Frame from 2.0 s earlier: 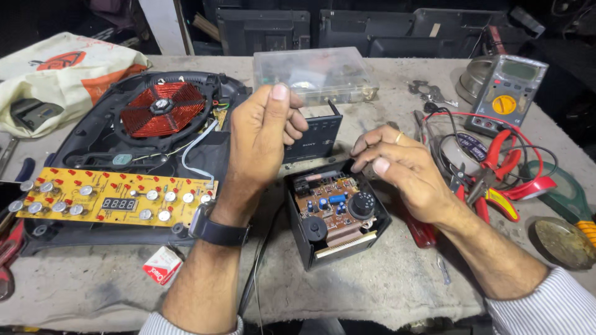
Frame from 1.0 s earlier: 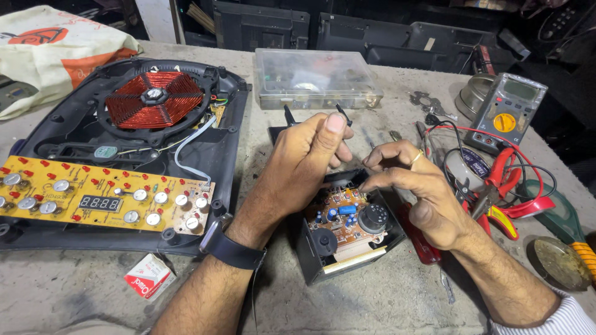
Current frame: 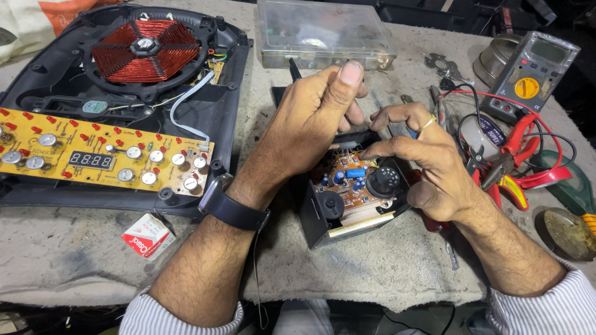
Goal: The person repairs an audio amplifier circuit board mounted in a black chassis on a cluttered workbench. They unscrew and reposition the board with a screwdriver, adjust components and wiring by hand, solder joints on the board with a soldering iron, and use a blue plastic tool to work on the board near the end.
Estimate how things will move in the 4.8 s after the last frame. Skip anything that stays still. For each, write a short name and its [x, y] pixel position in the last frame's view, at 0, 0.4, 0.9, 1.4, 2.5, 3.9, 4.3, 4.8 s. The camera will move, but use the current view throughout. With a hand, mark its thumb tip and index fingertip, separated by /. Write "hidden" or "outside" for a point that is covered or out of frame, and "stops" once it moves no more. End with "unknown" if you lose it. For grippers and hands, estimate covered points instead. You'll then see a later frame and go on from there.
black chassis with amplifier circuit board: [354, 190] [354, 190] [354, 190] [354, 190] [354, 190] [354, 190] [369, 208] [378, 218]
left hand: [350, 69]/[363, 95] [351, 71]/[364, 95] [350, 70]/[363, 96] [350, 72]/[363, 96] [352, 70]/[364, 97] [348, 72]/[361, 101] [351, 105]/[357, 107] [347, 168]/[351, 149]
right hand: [421, 196]/[370, 152] [422, 190]/[373, 152] [419, 194]/[374, 153] [418, 192]/[373, 154] [408, 209]/[364, 153] [467, 135]/[397, 125] [413, 213]/[379, 153] [413, 195]/[385, 156]

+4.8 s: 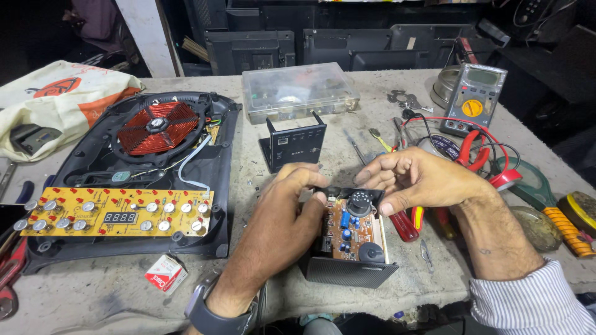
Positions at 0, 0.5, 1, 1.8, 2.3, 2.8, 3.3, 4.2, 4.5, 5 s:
black chassis with amplifier circuit board: [350, 234] [349, 232] [338, 216] [327, 231] [327, 233] [330, 223] [346, 232] [338, 247] [337, 247] [337, 236]
left hand: [320, 197]/[323, 182] [383, 283]/[290, 214] [358, 262]/[303, 207] [310, 204]/[307, 192] [310, 211]/[307, 200] [377, 256]/[291, 218] [313, 261]/[348, 184] [321, 260]/[341, 201] [315, 265]/[346, 205] [327, 279]/[370, 233]
right hand: [384, 212]/[357, 183] [376, 200]/[362, 186] [375, 187]/[369, 170] [356, 203]/[355, 182] [356, 207]/[355, 189] [367, 189]/[368, 172] [383, 260]/[397, 236] [389, 236]/[388, 223] [384, 243]/[364, 216] [368, 224]/[379, 204]

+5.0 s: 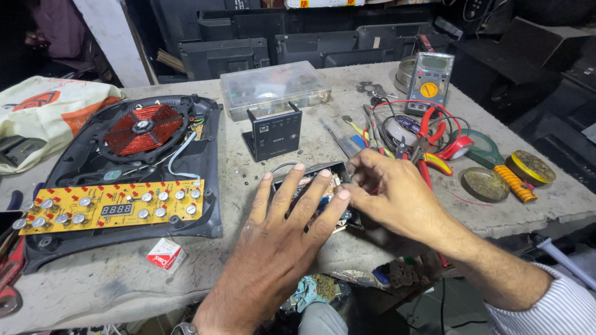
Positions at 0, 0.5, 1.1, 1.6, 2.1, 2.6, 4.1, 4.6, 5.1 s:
soldering iron with pale blue handle: [561, 258] [561, 258] [561, 258] [561, 258] [561, 258] [561, 258] [497, 232] [471, 228] [451, 217]
left hand: [311, 234]/[341, 186] [320, 247]/[343, 208] [320, 241]/[337, 200] [307, 247]/[333, 197] [325, 232]/[331, 195] [329, 230]/[328, 201] [333, 227]/[331, 198] [336, 236]/[333, 203] [334, 238]/[332, 200]
right hand: [344, 190]/[352, 173] [341, 196]/[358, 192] [360, 200]/[349, 205] [352, 204]/[345, 200] [355, 207]/[348, 202] [492, 252]/[470, 260] [495, 250]/[511, 233] [461, 241]/[472, 220] [453, 223]/[478, 201]

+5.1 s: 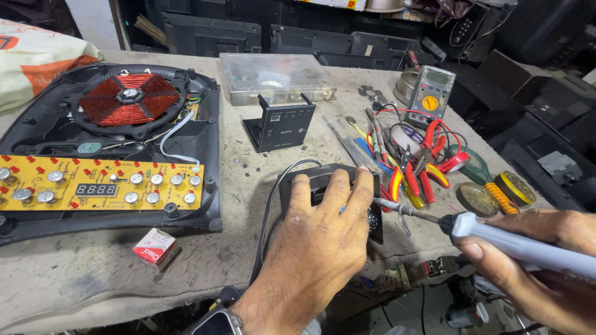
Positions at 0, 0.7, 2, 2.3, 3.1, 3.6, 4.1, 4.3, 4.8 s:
soldering iron with pale blue handle: [484, 233] hidden outside hidden hidden hidden hidden hidden hidden
left hand: [354, 244]/[353, 203] [359, 233]/[351, 209] [343, 236]/[352, 197] [338, 239]/[351, 195] [345, 235]/[351, 195] stops
right hand: [468, 237]/[494, 218] [444, 233]/[461, 207] [502, 254]/[531, 243] [492, 265]/[523, 245] [452, 240]/[478, 228] [459, 236]/[485, 222] [453, 242]/[473, 224] [452, 247]/[470, 220] [447, 267]/[457, 222]

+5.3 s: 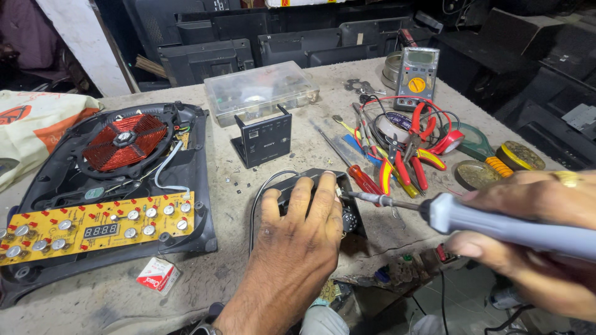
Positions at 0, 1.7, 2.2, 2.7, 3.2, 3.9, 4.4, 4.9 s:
black chassis with amplifier circuit board: [317, 207] [312, 208] [279, 219] [316, 203] [321, 201] [309, 186] [314, 188] [316, 194]
soldering iron with pale blue handle: [480, 221] outside outside [571, 254] [541, 240] [526, 257] hidden hidden
left hand: [328, 237]/[329, 195] [299, 238]/[320, 196] [278, 210]/[272, 185] [303, 246]/[318, 192] [321, 232]/[329, 188] [302, 229]/[298, 135] [311, 235]/[307, 141] [312, 236]/[307, 139]
right hand: [456, 247]/[470, 200] outside outside [592, 265]/[578, 265] [546, 231]/[527, 230] [513, 253]/[512, 258] [389, 182]/[393, 159] [345, 170]/[349, 152]

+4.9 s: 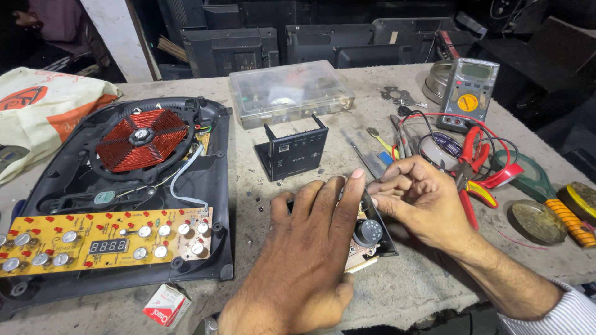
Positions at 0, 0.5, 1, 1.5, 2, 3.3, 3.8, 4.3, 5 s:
black chassis with amplifier circuit board: [349, 228] [345, 224] [346, 232] [337, 227] [333, 230] [353, 242] [353, 242] [320, 244] [310, 249]
yellow-handled screwdriver: [455, 227] [455, 227] [455, 227] [455, 227] [455, 227] [462, 233] [538, 255] [459, 183] [458, 190]
left hand: [343, 281]/[352, 173] [342, 276]/[341, 167] [342, 284]/[345, 173] [349, 285]/[320, 169] [339, 186]/[334, 178] [357, 191]/[370, 181] [354, 192]/[368, 181] [327, 189]/[331, 174] [308, 190]/[307, 171]
right hand: [381, 198]/[387, 178] [373, 200]/[391, 174] [371, 203]/[393, 177] [410, 163]/[415, 156] [417, 187]/[406, 176] [453, 241]/[480, 235] [536, 263]/[547, 252] [448, 198]/[464, 192] [443, 208]/[454, 204]

